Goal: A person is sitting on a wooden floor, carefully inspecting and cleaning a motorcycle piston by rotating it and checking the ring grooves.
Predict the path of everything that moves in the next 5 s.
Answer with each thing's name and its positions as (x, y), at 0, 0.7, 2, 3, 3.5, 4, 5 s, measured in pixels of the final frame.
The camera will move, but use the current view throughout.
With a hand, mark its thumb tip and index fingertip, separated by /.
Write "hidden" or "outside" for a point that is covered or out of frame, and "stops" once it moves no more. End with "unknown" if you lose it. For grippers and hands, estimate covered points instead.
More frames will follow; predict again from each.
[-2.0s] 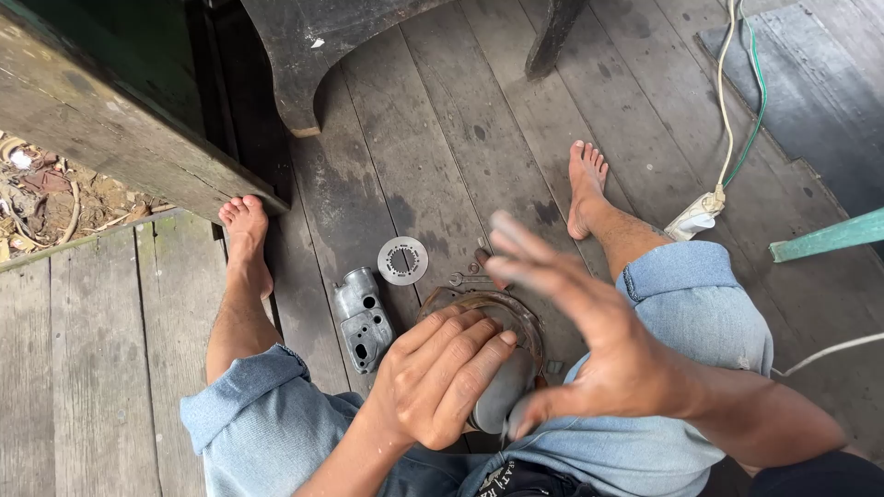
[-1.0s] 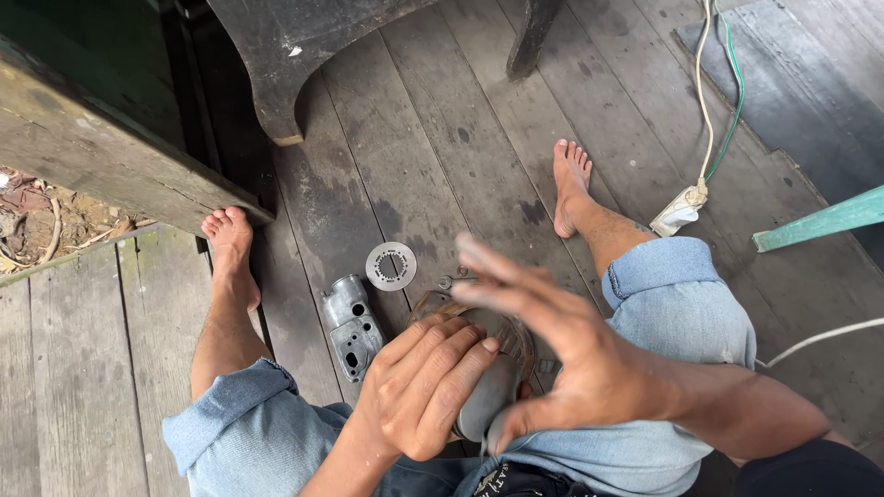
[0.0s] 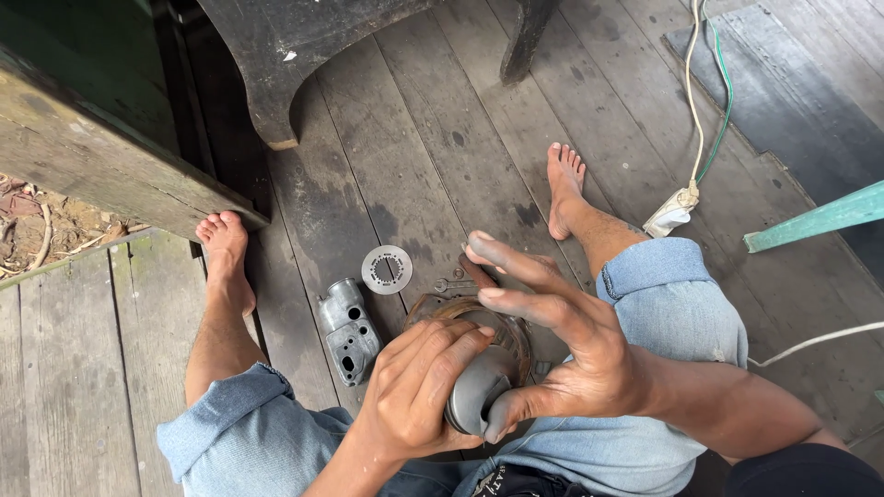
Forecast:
gray metal piston: (479, 391) (479, 368) (472, 380) (474, 380) (462, 381) (465, 380) (455, 353)
small gray sandpaper piece: (492, 407) (494, 387) (491, 389) (492, 371) (487, 385) (485, 404) (487, 374)
left hand: (525, 408)/(485, 335) (524, 394)/(481, 319) (517, 385)/(477, 325) (528, 386)/(481, 361) (513, 377)/(458, 343) (500, 383)/(447, 354) (507, 362)/(417, 313)
right hand: (492, 435)/(488, 301) (489, 415)/(460, 280) (487, 401)/(453, 282) (493, 369)/(469, 244) (491, 390)/(453, 262) (489, 407)/(456, 263) (486, 381)/(474, 365)

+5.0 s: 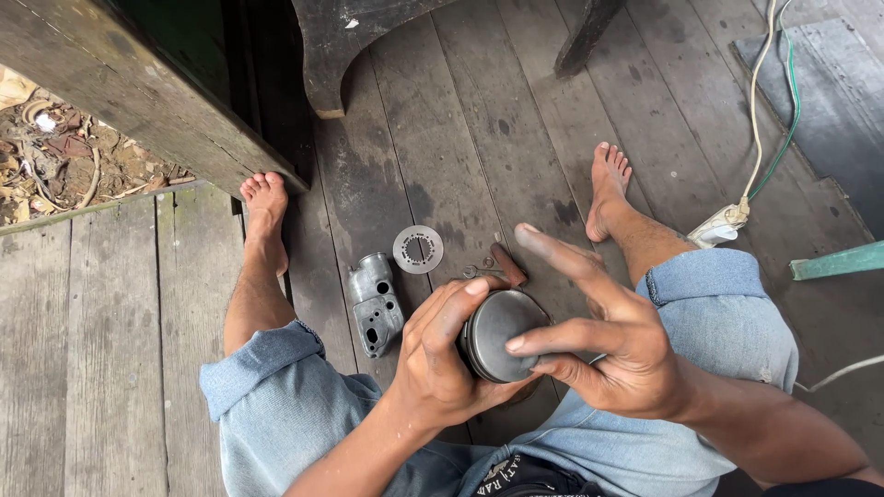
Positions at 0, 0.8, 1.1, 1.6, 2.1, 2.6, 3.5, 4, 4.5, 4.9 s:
gray metal piston: (504, 335) (501, 340) (513, 355) (504, 350) (505, 348) (504, 336) (504, 328) (515, 320) (503, 320) (495, 319)
small gray sandpaper piece: (532, 360) (527, 362) (528, 364) (517, 381) (511, 382) (523, 342) (526, 347) (523, 318) (520, 334) (525, 297)
left hand: (551, 352)/(475, 290) (548, 356)/(477, 299) (513, 341)/(514, 336) (536, 358)/(481, 322) (550, 359)/(484, 306) (540, 340)/(488, 291) (535, 324)/(500, 274) (524, 313)/(503, 274) (538, 336)/(473, 256) (548, 358)/(448, 252)
right hand: (529, 367)/(519, 350) (539, 382)/(544, 357) (528, 376)/(507, 247) (515, 397)/(491, 268) (518, 394)/(490, 317) (530, 352)/(495, 306) (527, 336)/(496, 273) (529, 326)/(499, 273) (523, 350)/(492, 269) (531, 310)/(501, 268)

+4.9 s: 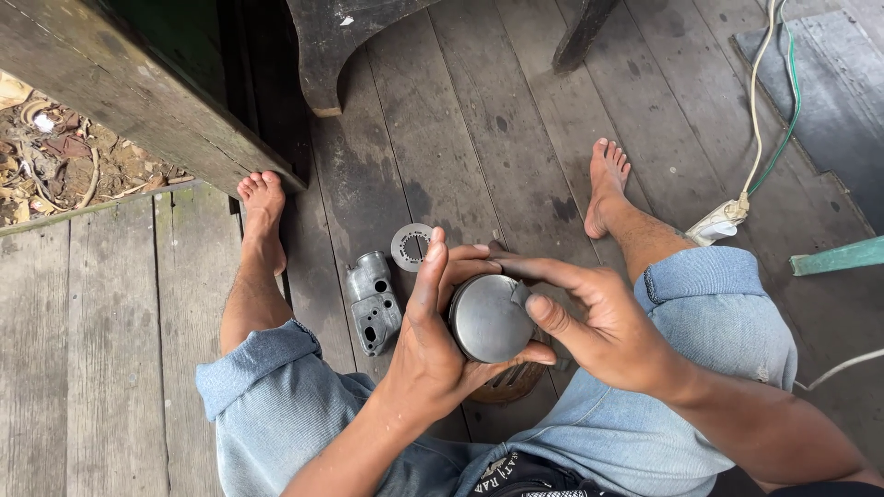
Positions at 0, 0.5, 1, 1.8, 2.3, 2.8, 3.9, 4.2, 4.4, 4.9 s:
gray metal piston: (492, 318) (491, 319) (496, 316) (496, 314) (484, 309) (478, 304) (477, 310) (478, 309) (480, 311) (491, 313)
small gray sandpaper piece: (522, 295) (526, 298) (565, 279) (527, 352) (513, 316) (498, 287) hidden hidden hidden (515, 310)
left hand: (546, 357)/(444, 250) (548, 359)/(444, 245) (550, 389)/(445, 223) (556, 376)/(450, 224) (548, 372)/(435, 219) (548, 379)/(432, 220) (518, 342)/(444, 225) (519, 347)/(447, 227) (524, 345)/(445, 230) (538, 350)/(437, 237)
right hand: (528, 308)/(498, 267) (529, 321)/(545, 318) (546, 310)/(575, 294) (518, 357)/(538, 319) (530, 357)/(522, 337) (564, 416)/(505, 305) (545, 470)/(487, 352) (534, 465)/(486, 353) (538, 426)/(490, 331) (514, 375)/(513, 332)

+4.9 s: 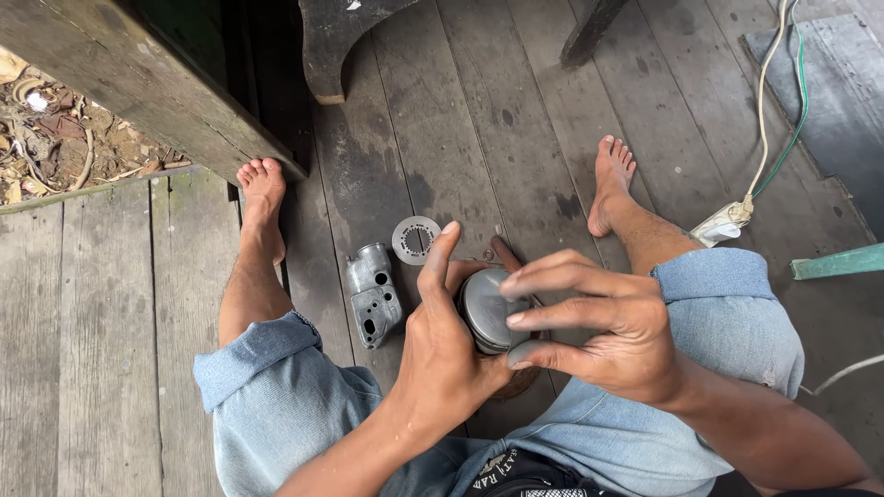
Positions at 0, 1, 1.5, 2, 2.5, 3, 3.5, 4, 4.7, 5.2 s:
gray metal piston: (496, 309) (506, 324) (531, 351) (518, 350) (506, 347) stops
small gray sandpaper piece: (521, 306) (534, 334) (546, 363) (544, 365) (539, 365) (547, 366) (544, 344) (544, 334) (540, 341) (542, 342)
left hand: (541, 348)/(443, 231) (537, 328)/(474, 282) (524, 344)/(531, 325) (549, 360)/(504, 317) (550, 362)/(475, 301) (543, 363)/(470, 298) (542, 358)/(471, 300) (541, 350)/(470, 298) (541, 346)/(471, 292) (545, 344)/(474, 292)
right hand: (518, 372)/(519, 329) (521, 376)/(519, 224) (518, 397)/(511, 235) (514, 400)/(512, 247) (514, 400)/(509, 251) (516, 389)/(510, 252) (522, 377)/(524, 240) (525, 366)/(533, 236) (524, 370)/(529, 238) (522, 372)/(523, 243)

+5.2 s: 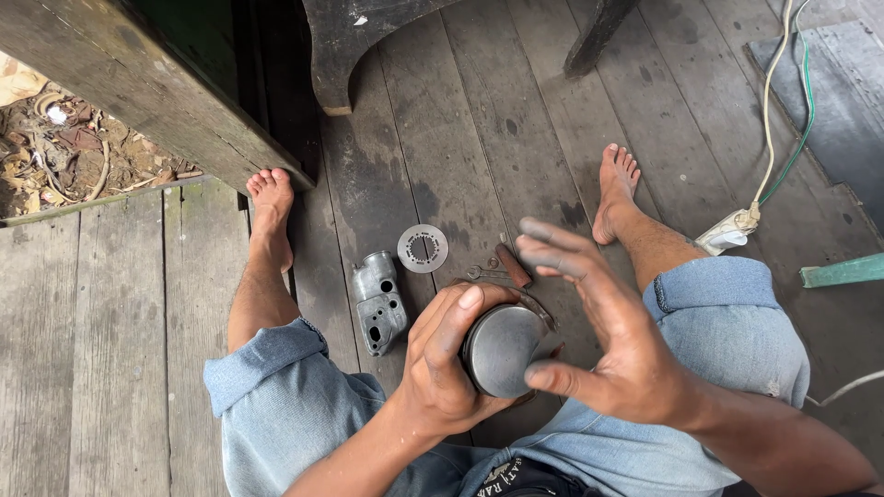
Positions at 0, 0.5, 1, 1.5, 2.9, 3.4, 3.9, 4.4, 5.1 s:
gray metal piston: (504, 351) (504, 350) (505, 349) (504, 349) (511, 356) (514, 352) (524, 353) (532, 354) (535, 355)
small gray sandpaper piece: (546, 349) (547, 343) (544, 360) (546, 346) (554, 366) (539, 381) (543, 375) (535, 367) (535, 362)
left hand: (549, 351)/(477, 300) (549, 352)/(476, 298) (550, 363)/(475, 297) (544, 353)/(474, 295) (550, 357)/(494, 274) (551, 368)/(518, 300) (559, 378)/(529, 300) (542, 337)/(536, 303) (540, 337)/(537, 302)
right hand: (526, 379)/(527, 251) (529, 371)/(532, 247) (520, 386)/(520, 263) (526, 370)/(522, 246) (537, 386)/(527, 247) (514, 413)/(510, 257) (515, 401)/(522, 245) (521, 386)/(538, 233) (525, 380)/(547, 228)

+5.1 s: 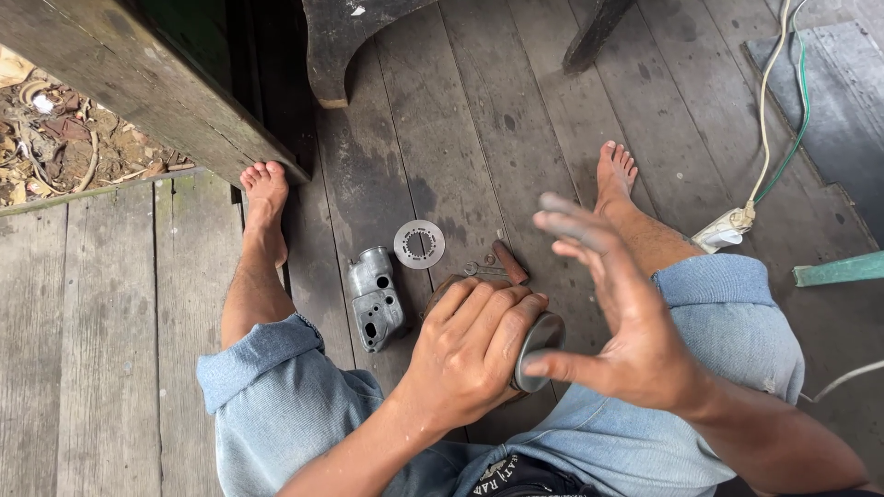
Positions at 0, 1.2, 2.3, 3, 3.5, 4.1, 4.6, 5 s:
gray metal piston: (536, 351) (525, 348) (523, 347) (522, 345) (525, 344) (522, 329) (489, 270) (494, 245)
small gray sandpaper piece: (536, 358) (525, 376) (529, 383) (534, 369) (536, 378) (549, 358) (581, 286) hidden
left hand: (542, 332)/(538, 297) (541, 351)/(528, 295) (545, 357)/(526, 294) (551, 360)/(525, 290) (550, 356)/(528, 292) (548, 339)/(524, 273) (529, 282)/(484, 209) (541, 262)/(488, 182)
right hand: (526, 376)/(549, 222) (518, 391)/(528, 245) (520, 403)/(535, 249) (524, 395)/(541, 247) (523, 406)/(540, 250) (543, 373)/(559, 232) (580, 258)/(569, 289) (513, 292)/(515, 299)

